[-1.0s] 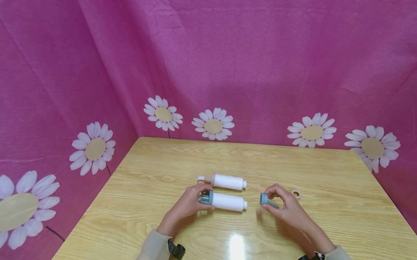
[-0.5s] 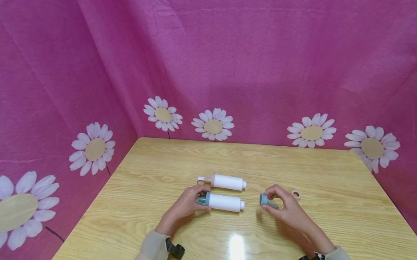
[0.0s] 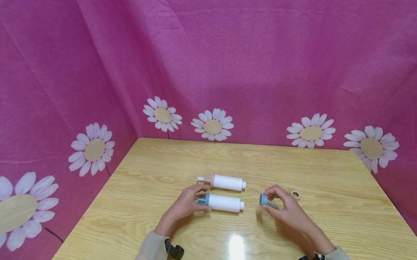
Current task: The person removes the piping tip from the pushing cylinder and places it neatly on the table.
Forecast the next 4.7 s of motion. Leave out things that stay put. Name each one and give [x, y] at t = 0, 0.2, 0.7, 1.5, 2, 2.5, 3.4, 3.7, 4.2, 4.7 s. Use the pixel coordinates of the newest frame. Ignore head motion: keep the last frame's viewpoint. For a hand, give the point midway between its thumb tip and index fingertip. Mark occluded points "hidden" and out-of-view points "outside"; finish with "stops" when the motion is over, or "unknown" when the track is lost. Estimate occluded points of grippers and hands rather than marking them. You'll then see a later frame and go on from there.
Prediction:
teal piping tip: [272, 204] [272, 204] [264, 204] [248, 206] [247, 206] [245, 203] [242, 204] [239, 206] stops
teal screw ring: [264, 199] [263, 199] [256, 200] [242, 204] [240, 204] [239, 201] [240, 204] stops
left hand: [214, 195] [215, 191] [226, 193] [241, 202] stops
right hand: [262, 197] [263, 197] [255, 198] [242, 202] [243, 201] [252, 199] [250, 203] [248, 204] [246, 197] [243, 200]

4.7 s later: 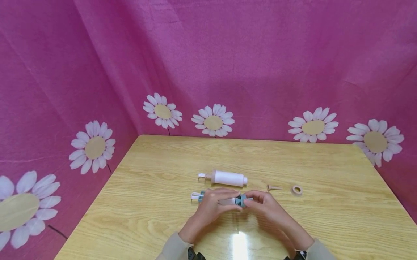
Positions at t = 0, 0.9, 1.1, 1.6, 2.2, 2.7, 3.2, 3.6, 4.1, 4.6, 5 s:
teal piping tip: [239, 201] [235, 197] [235, 197] [238, 197] [251, 198] [265, 200] [274, 201] [277, 202] [278, 205] [279, 207] [282, 209]
teal screw ring: [244, 201] [247, 200] [251, 200] [262, 201] [278, 203] [295, 205] [308, 206] [305, 206] [307, 213] stops
left hand: [242, 198] [236, 195] [235, 195] [239, 195] [251, 196] [265, 198] [274, 199] [276, 200] [277, 202] [279, 204] [282, 208]
right hand: [244, 196] [247, 197] [250, 197] [262, 197] [278, 199] [294, 200] [305, 202] [303, 203] [305, 210] stops

